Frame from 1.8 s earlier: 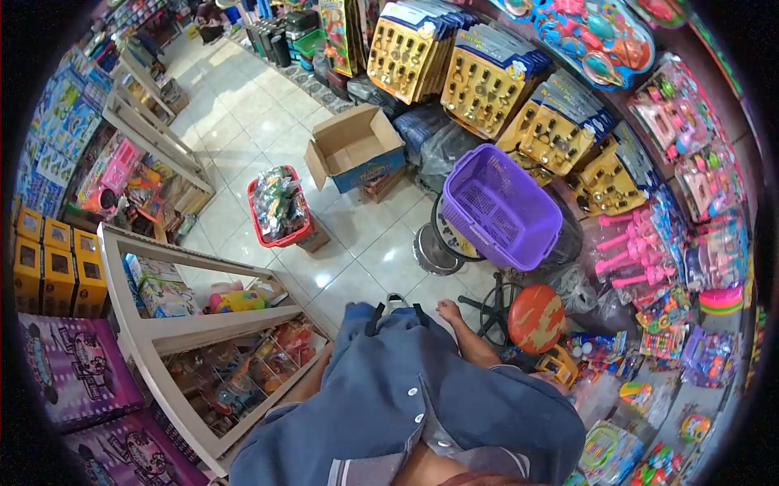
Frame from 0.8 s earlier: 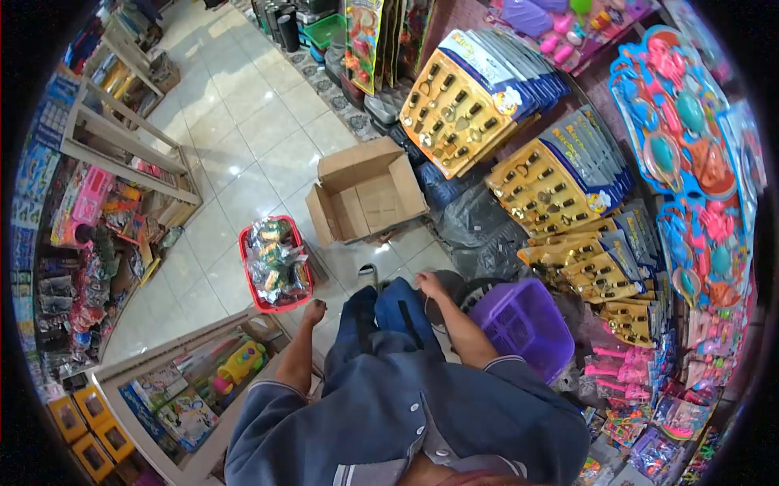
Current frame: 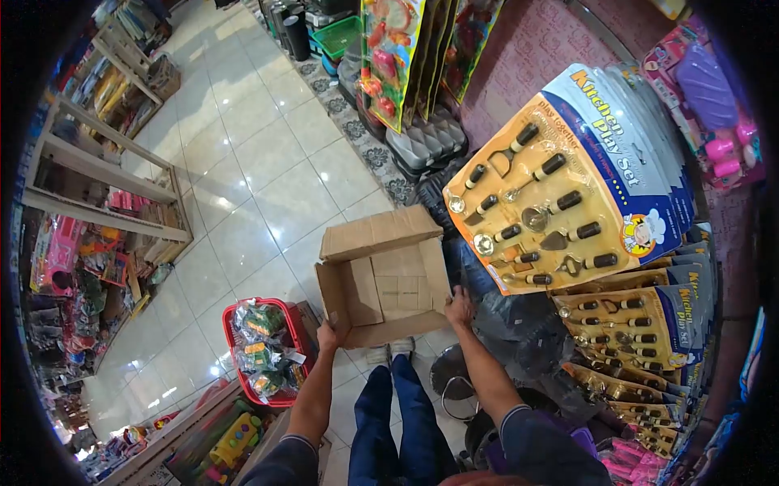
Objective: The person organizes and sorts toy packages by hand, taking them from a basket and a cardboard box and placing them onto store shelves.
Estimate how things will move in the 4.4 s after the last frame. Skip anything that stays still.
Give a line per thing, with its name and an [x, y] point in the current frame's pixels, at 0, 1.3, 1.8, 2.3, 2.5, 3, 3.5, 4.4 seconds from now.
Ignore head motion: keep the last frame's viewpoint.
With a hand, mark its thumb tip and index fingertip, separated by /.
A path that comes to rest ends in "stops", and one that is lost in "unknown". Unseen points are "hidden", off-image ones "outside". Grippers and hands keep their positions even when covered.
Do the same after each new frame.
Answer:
open cardboard box: [383, 278] [385, 417] outside outside outside outside outside outside
left hand: [339, 325]/[330, 321] [240, 442]/[246, 424] unknown
right hand: [449, 299]/[458, 289] outside outside unknown

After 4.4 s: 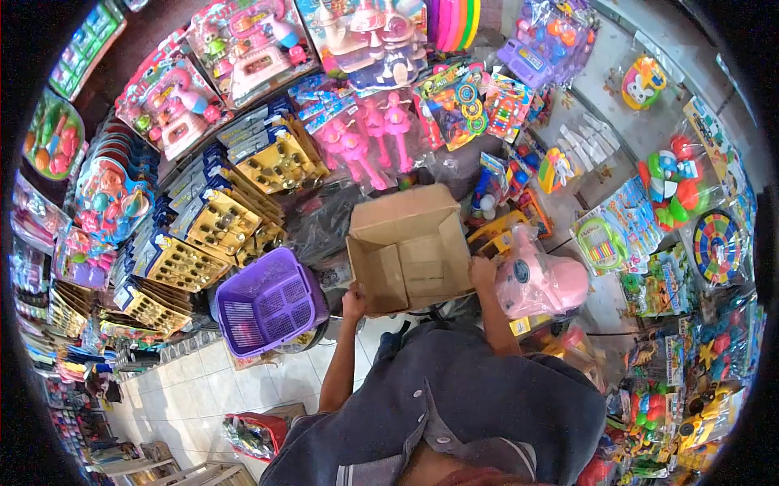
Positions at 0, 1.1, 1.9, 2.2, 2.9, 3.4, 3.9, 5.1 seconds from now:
left hand: [361, 292]/[358, 279] [443, 271]/[441, 263] [431, 307]/[428, 294] [421, 304]/[421, 301] [390, 325]/[392, 315] [305, 370]/[305, 361] [267, 382]/[270, 374] [216, 335]/[213, 335]
right hand: [467, 260]/[473, 263] [478, 265]/[485, 249] [495, 270]/[525, 265] [470, 278]/[476, 255] [426, 278]/[426, 262] [330, 312]/[321, 302] [306, 311]/[307, 294] [274, 273]/[279, 269]

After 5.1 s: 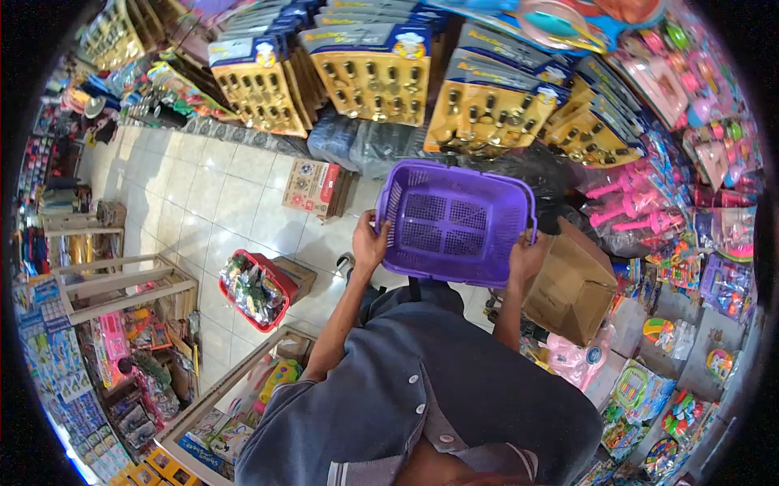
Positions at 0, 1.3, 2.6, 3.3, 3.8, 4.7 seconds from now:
purple plastic basket: [454, 224] [289, 194] [298, 182] stops
left hand: [388, 222]/[378, 215] [256, 199]/[253, 188] [254, 189]/[258, 184] [256, 219]/[261, 219] [276, 263]/[277, 261] [272, 328]/[276, 327]
right hand: [526, 233]/[531, 233] [276, 183]/[283, 184] [281, 190]/[293, 182] [302, 236]/[307, 237] [360, 243]/[364, 244] [306, 263]/[311, 260]

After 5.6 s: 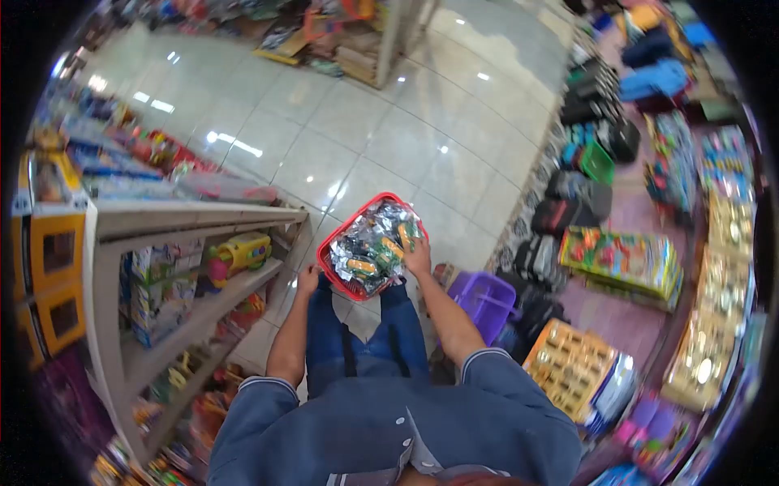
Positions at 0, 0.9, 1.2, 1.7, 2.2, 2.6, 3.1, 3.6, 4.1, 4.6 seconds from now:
red plastic basket: [371, 247] [372, 249] [372, 247] [377, 284] [388, 367] [398, 449] [424, 485] [433, 477] [427, 464] [427, 465]
bagged green and yellow toy tank: [388, 252] [386, 251] [382, 252] [382, 310] [381, 415] outside outside outside outside outside
bagged dark green toy tank: [360, 267] [360, 269] [362, 269] hidden hidden hidden hidden outside [447, 468] [445, 468]
bagged toy tank with yellow tracks: [407, 233] [406, 236] [406, 235] [419, 309] hidden hidden hidden hidden outside outside
left hand: [318, 265]/[318, 267] [342, 282]/[342, 285] [359, 276]/[360, 276] [352, 298]/[349, 304] [396, 386]/[379, 384] [421, 478]/[409, 471] outside outside/[457, 483] [473, 462]/[469, 454] [466, 460]/[473, 456]
right hand: [406, 244]/[411, 238] [411, 228]/[419, 222] [392, 254]/[397, 257] [401, 306]/[401, 316] [404, 422]/[384, 419] outside outside outside outside outside

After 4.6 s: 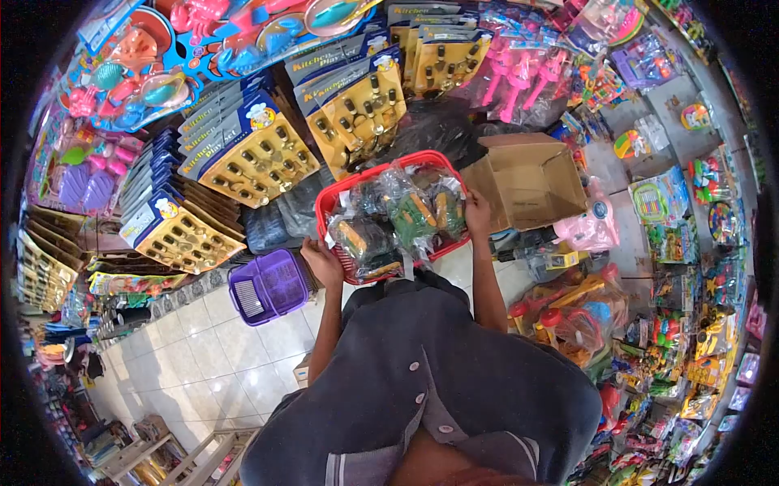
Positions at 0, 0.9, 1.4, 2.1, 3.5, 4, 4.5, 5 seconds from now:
bagged green and yellow toy tank: [413, 215] [400, 210] [467, 213] [565, 251] [521, 195] [514, 192] stops
bagged dark green toy tank: [358, 237] [359, 231] [415, 221] [558, 239] [502, 180] stops
left hand: [320, 242]/[310, 239] [359, 227]/[348, 217] [434, 228]/[412, 212] [574, 256]/[561, 234] [519, 183]/[504, 174] [516, 186]/[505, 172] [503, 192]/[500, 174] [503, 192]/[502, 172]
right hand: [469, 193]/[468, 190] [403, 229]/[421, 188] [482, 236]/[509, 199] [590, 261]/[598, 250] [540, 182]/[532, 187] [522, 184]/[527, 179] [522, 181]/[525, 178] [529, 188]/[529, 175]

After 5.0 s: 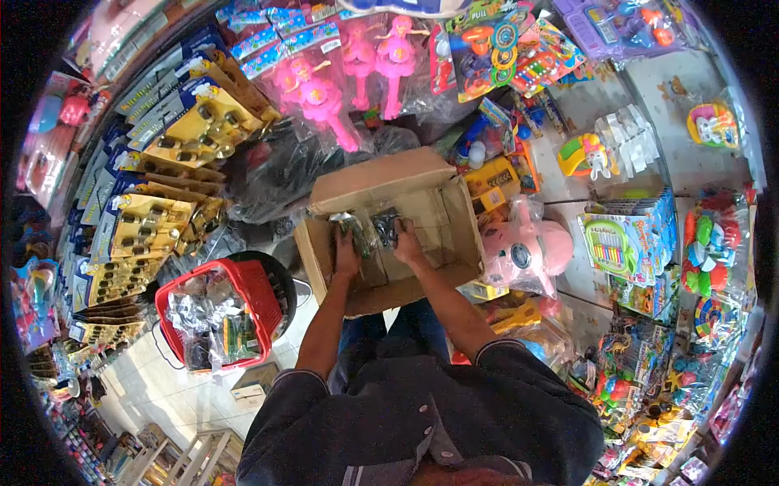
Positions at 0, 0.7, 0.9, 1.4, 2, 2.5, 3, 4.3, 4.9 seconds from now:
bagged toy tank with yellow tracks: [239, 337] [239, 337] [239, 337] [239, 337] [239, 337] [239, 337] [239, 337] [259, 334] [320, 344]
bagged dark toy vehicle: hidden hidden hidden hidden [210, 350] [210, 350] [210, 350] [198, 381] [250, 358]
left hand: [356, 250]/[351, 224] [360, 254]/[344, 234] [354, 254]/[339, 239] [362, 268]/[355, 256] [358, 340]/[362, 331] [267, 370]/[277, 353] [192, 360]/[192, 349] [196, 383]/[183, 368] [232, 355]/[232, 337]
right hand: [395, 240]/[397, 219] [402, 246]/[413, 221] [431, 250]/[436, 240] [453, 247]/[464, 232] [410, 349]/[413, 339] [316, 328]/[319, 313] [227, 355]/[227, 337] [247, 364]/[247, 334] [326, 389]/[323, 350]

